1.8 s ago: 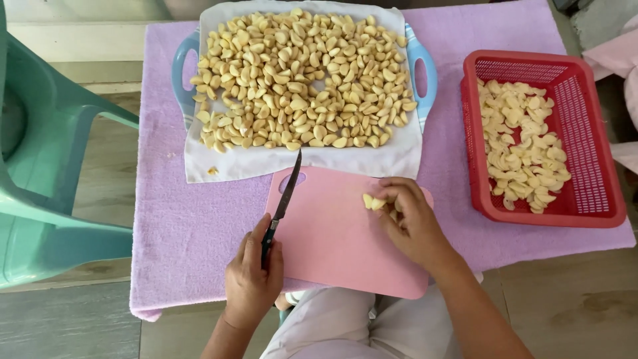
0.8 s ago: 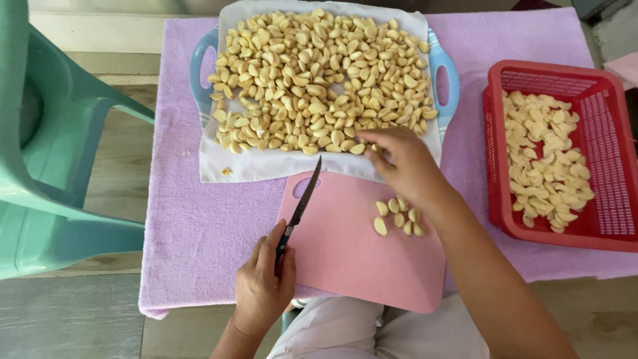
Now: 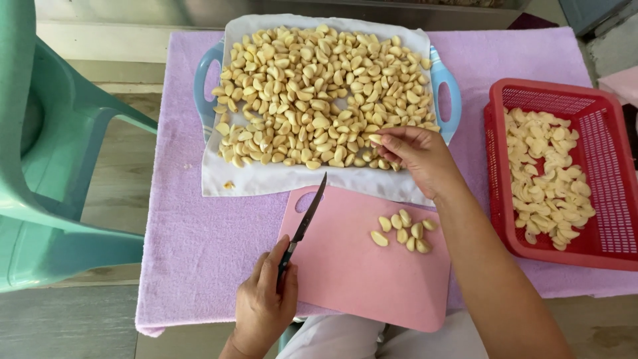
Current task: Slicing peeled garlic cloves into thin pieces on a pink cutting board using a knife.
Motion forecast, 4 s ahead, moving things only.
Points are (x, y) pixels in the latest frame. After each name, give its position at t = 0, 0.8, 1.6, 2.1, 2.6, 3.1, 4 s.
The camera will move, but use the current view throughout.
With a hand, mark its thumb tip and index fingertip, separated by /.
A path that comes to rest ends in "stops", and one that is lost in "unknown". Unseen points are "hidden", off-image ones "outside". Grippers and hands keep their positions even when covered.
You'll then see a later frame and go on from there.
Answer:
peeled garlic clove: hidden hidden hidden (368, 88) (372, 90) (367, 84) (378, 72)
right hand: (382, 139)/(378, 132) (357, 95)/(342, 80) (361, 66)/(350, 42) (371, 103)/(356, 76) (377, 105)/(370, 83) (369, 92)/(360, 73) (379, 62)/(367, 60)

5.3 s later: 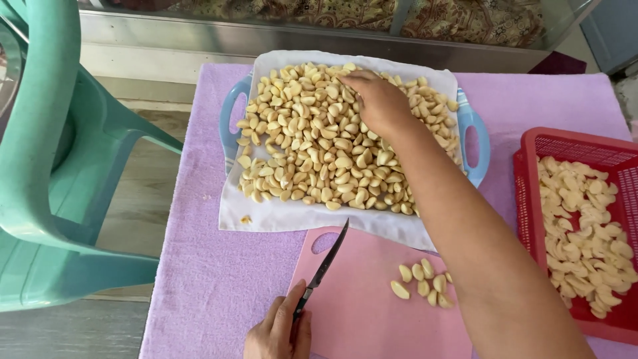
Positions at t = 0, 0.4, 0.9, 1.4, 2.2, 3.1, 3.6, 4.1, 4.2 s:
black-handled knife: (314, 283) (315, 279) (328, 305) (387, 332) outside outside outside outside outside
peeled garlic clove: hidden (374, 112) (443, 271) (448, 309) (445, 309) (445, 324) stops
peeled garlic clove: hidden hidden (467, 311) (473, 332) outside stops
left hand: (305, 312)/(303, 285) (304, 312)/(301, 285) (312, 339)/(316, 312) outside/(367, 333) outside outside/(438, 358) outside outside/(440, 355) outside/(439, 354)
right hand: (368, 103)/(340, 78) (372, 112)/(371, 115) (452, 280)/(439, 253) (447, 316)/(449, 298) (455, 322)/(454, 291) (448, 343)/(449, 305) (450, 343)/(451, 309) (448, 338)/(453, 309) (447, 337)/(450, 308)

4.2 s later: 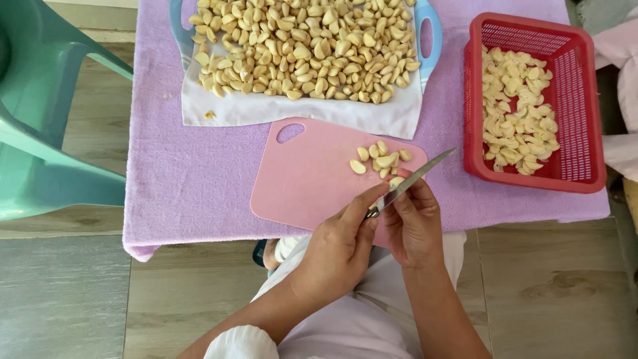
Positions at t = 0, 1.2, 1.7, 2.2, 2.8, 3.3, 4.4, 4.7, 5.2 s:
black-handled knife: (384, 202) (371, 200) (368, 202) (367, 199) (363, 180) (344, 169) (324, 162) (335, 170) (201, 85)
peeled garlic clove: (396, 183) (391, 180) (394, 179) (389, 179) (377, 173) (368, 172) (362, 155) (415, 170) (397, 197)
left hand: (372, 221)/(384, 184) (361, 213)/(372, 199) (352, 214)/(371, 200) (351, 211)/(372, 199) (350, 193)/(361, 195) (359, 190)/(349, 181) (323, 176)/(321, 172) (324, 182)/(323, 179) (202, 107)/(197, 105)
right hand: (397, 193)/(401, 172) (395, 185)/(394, 165) (400, 182)/(399, 162) (394, 183)/(392, 163) (372, 173)/(374, 152) (374, 176)/(372, 155) (370, 160)/(371, 141) (422, 177)/(425, 158) (394, 208)/(402, 185)

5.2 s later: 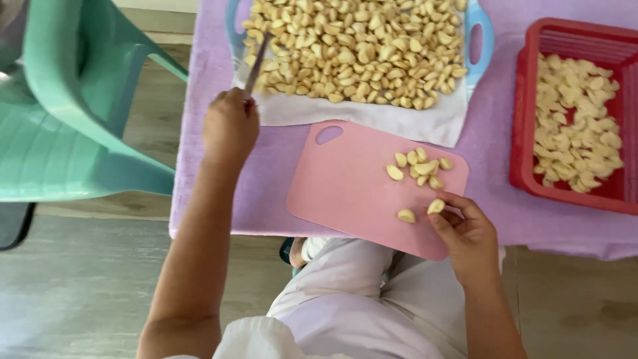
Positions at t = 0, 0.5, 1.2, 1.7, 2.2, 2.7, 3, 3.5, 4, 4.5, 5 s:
black-handled knife: (249, 86) (383, 228) (392, 223) (392, 229) stops
peeled garlic clove: (436, 206) (455, 215) (427, 210) (416, 212) stops
left hand: (249, 106)/(244, 105) (346, 236)/(369, 230) (368, 255)/(384, 223) (366, 269)/(382, 233) stops
right hand: (432, 217)/(442, 194) (451, 224)/(464, 203) (424, 218)/(436, 203) (415, 217)/(423, 208) stops

